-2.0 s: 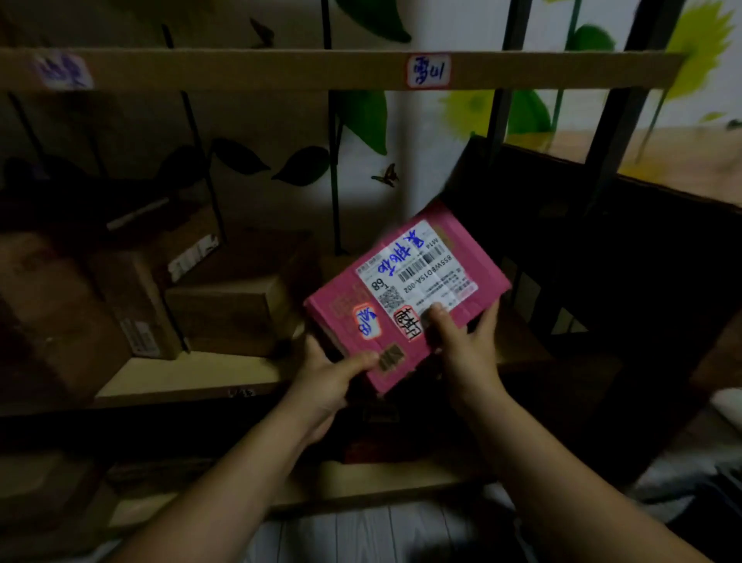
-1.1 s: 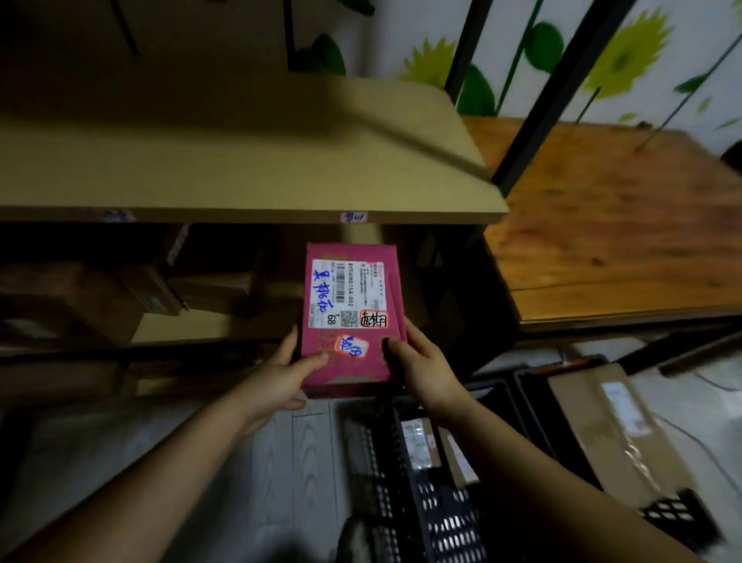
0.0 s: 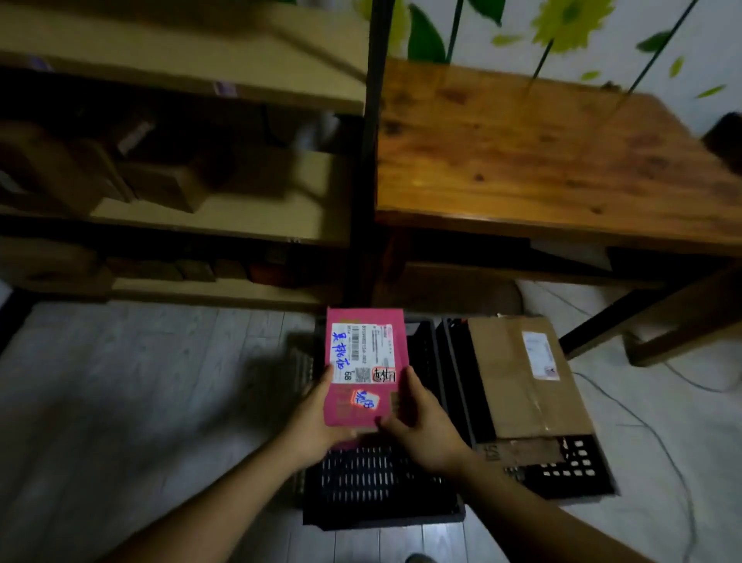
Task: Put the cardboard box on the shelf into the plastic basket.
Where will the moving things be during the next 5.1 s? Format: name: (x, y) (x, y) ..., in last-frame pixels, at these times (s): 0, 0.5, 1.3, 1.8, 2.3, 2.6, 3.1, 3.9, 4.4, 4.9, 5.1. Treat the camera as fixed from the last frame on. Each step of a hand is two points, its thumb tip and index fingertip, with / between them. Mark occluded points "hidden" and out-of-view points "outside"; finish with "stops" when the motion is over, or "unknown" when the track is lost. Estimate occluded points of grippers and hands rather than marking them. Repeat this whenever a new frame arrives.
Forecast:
pink cardboard box: (366, 367) (358, 432) (346, 420) stops
brown box with white label and red sticker: (174, 172) (174, 172) (174, 172) (174, 172) (174, 172) (174, 172) (174, 172) (185, 185) (170, 200) (163, 170) (161, 176)
left hand: (360, 439)/(345, 368) (351, 470)/(346, 426) (346, 460)/(346, 424) (292, 424)/(273, 379) (5, 275)/outside (24, 167)/(13, 120) (116, 177)/(120, 144) (157, 194)/(156, 188) (145, 205)/(143, 195) (99, 151)/(121, 160) (124, 173)/(118, 162)
right hand: (374, 413)/(388, 360) (367, 467)/(371, 428) (360, 460)/(360, 429) (335, 419)/(347, 389) (150, 280)/(179, 261) (138, 191)/(173, 171) (162, 182)/(184, 156) (191, 196)/(216, 189) (156, 194)/(194, 188) (181, 149)/(181, 162) (169, 176)/(178, 161)

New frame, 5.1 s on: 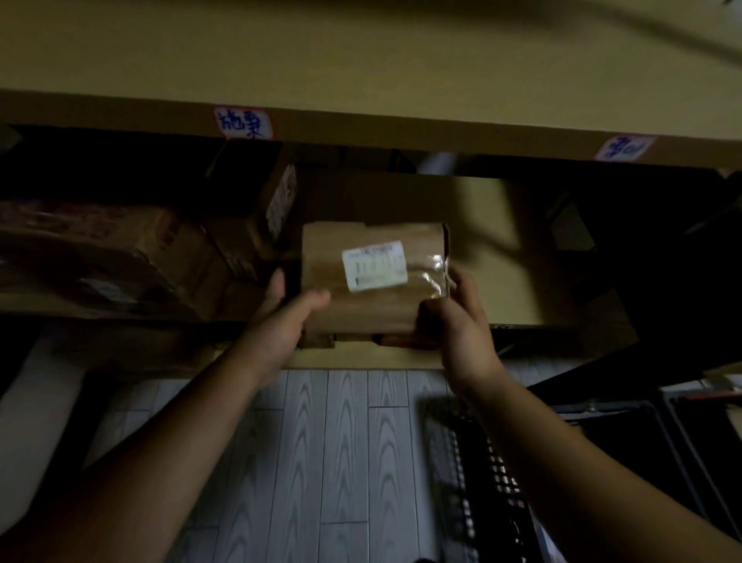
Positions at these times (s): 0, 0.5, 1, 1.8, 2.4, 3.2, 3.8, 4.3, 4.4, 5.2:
brown box with white label and red sticker: (374, 279) (380, 298) (389, 296) (517, 548) outside outside outside outside outside hidden
left hand: (338, 291)/(296, 254) (341, 338)/(322, 285) (347, 355)/(324, 296) outside/(469, 545) outside outside outside outside outside (289, 285)/(258, 231)
right hand: (422, 294)/(425, 262) (406, 336)/(428, 314) (414, 350)/(439, 311) outside outside outside outside outside outside (356, 325)/(364, 280)

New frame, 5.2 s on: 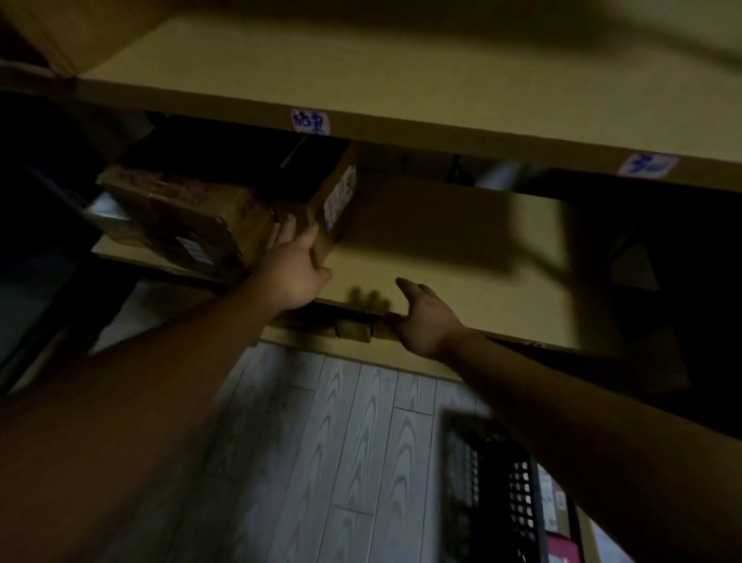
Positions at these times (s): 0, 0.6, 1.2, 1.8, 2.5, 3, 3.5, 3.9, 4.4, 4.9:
flat brown box with blue-marked label: (319, 197) (328, 210) (369, 252) (388, 300) (396, 339) (394, 320) (395, 321) (415, 291) (500, 345) outside
left hand: (331, 265)/(313, 215) (300, 196)/(301, 175) (348, 293)/(330, 249) (334, 317)/(317, 290) (322, 358)/(326, 306) (324, 303)/(330, 280) (325, 303)/(309, 267) (349, 330)/(323, 273) (434, 424)/(407, 334) outside
right hand: (383, 309)/(399, 272) (311, 244)/(336, 207) (364, 299)/(379, 271) (381, 343)/(424, 309) (410, 366)/(459, 326) (447, 348)/(467, 327) (439, 349)/(497, 332) (439, 359)/(476, 345) (576, 467)/(595, 407) outside

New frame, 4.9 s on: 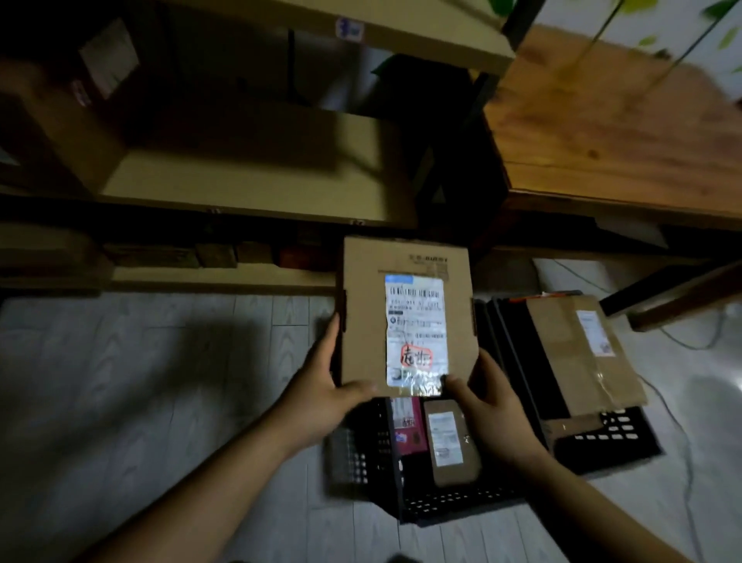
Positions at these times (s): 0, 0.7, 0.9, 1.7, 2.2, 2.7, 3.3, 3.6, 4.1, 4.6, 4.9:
flat brown box with blue-marked label: (408, 317) (459, 372) (446, 367) (441, 353) stops
large cardboard box with red print: (64, 116) (64, 116) (64, 116) (64, 116) (64, 116) (64, 116) (16, 104) (94, 128) (174, 159) (218, 178) (212, 171)
left hand: (378, 380)/(343, 305) (454, 409)/(434, 378) (439, 395)/(424, 372) (423, 360)/(403, 326) (141, 277)/(106, 218) outside outside outside (39, 177)/outside (95, 207)/(69, 177) (58, 126)/(54, 125)
right hand: (444, 377)/(447, 345) (481, 401)/(481, 381) (466, 399)/(464, 373) (447, 357)/(452, 340) (279, 293)/(287, 270) (100, 156)/(125, 125) outside/(43, 60) (29, 95)/(65, 90) (122, 172)/(170, 162) (124, 206)/(194, 148) (90, 182)/(134, 119)

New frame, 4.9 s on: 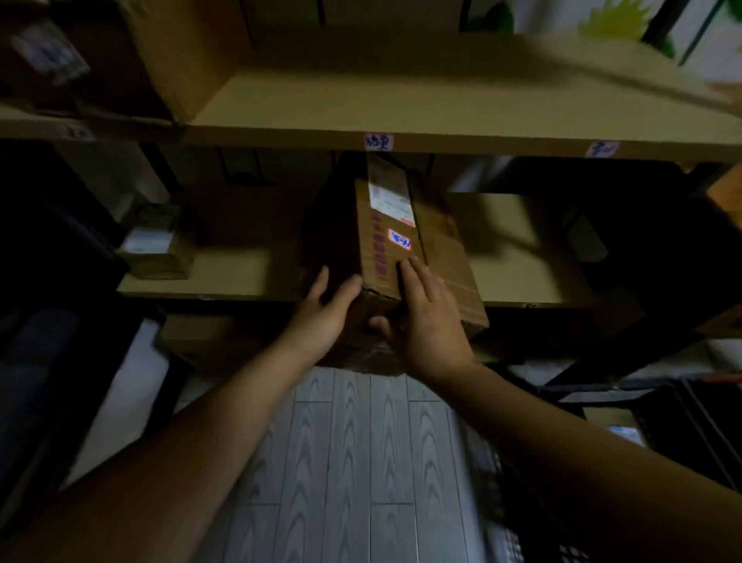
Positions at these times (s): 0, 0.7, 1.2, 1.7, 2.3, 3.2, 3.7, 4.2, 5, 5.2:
large cardboard box with red print: (392, 267) (387, 287) (402, 283) (402, 240) (448, 236) stops
small taped box with white label: (158, 240) (158, 240) (158, 240) (158, 240) (158, 240) (153, 237) (155, 261) (160, 265) (272, 244) (272, 248)
left hand: (357, 272)/(326, 260) (344, 348)/(320, 306) (378, 328)/(346, 280) (383, 273)/(382, 223) (204, 285)/(176, 241) (120, 248)/(119, 248) (133, 290)/(114, 267) (130, 292)/(115, 265) (234, 253)/(229, 235) (195, 287)/(188, 265)
right hand: (372, 315)/(403, 253) (400, 358)/(459, 295) (439, 337)/(486, 291) (443, 283)/(466, 222) (287, 289)/(289, 233) (154, 251)/(163, 251) (158, 281)/(173, 264) (158, 287)/(172, 273) (274, 255)/(291, 248) (273, 287)/(280, 286)

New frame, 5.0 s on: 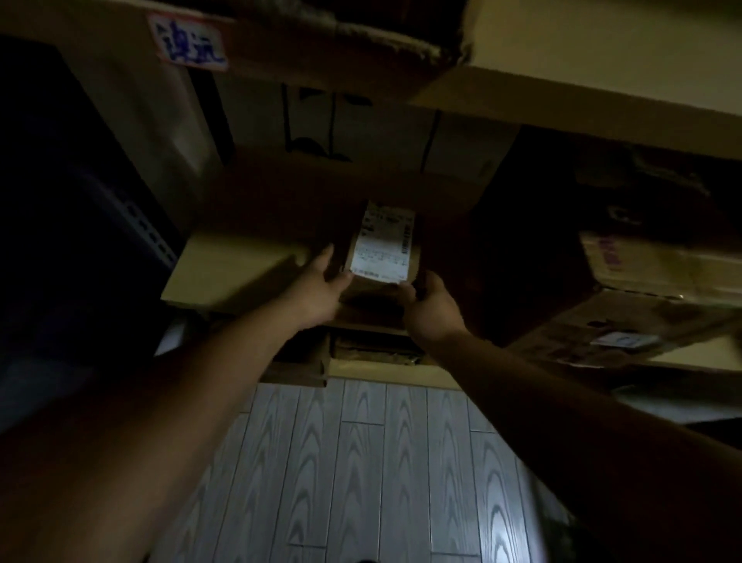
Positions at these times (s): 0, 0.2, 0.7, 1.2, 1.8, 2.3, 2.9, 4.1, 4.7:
wide plain cardboard box with tape stripe: (296, 360) (296, 360) (296, 360) (271, 356) (262, 382) (268, 407) (258, 398) (266, 357) (266, 357)
left hand: (347, 270)/(332, 239) (289, 315)/(274, 277) (240, 363)/(219, 323) (234, 338)/(224, 325) (232, 438)/(207, 397) (233, 477)/(199, 440) (219, 425)/(211, 404) (369, 370)/(369, 333) (372, 394)/(363, 367)
right hand: (404, 280)/(417, 266) (408, 331)/(409, 325) (314, 379)/(334, 356) (303, 350)/(323, 341) (277, 447)/(316, 394) (280, 490)/(314, 441) (297, 432)/(314, 401) (393, 375)/(410, 340) (395, 399)/(406, 383)

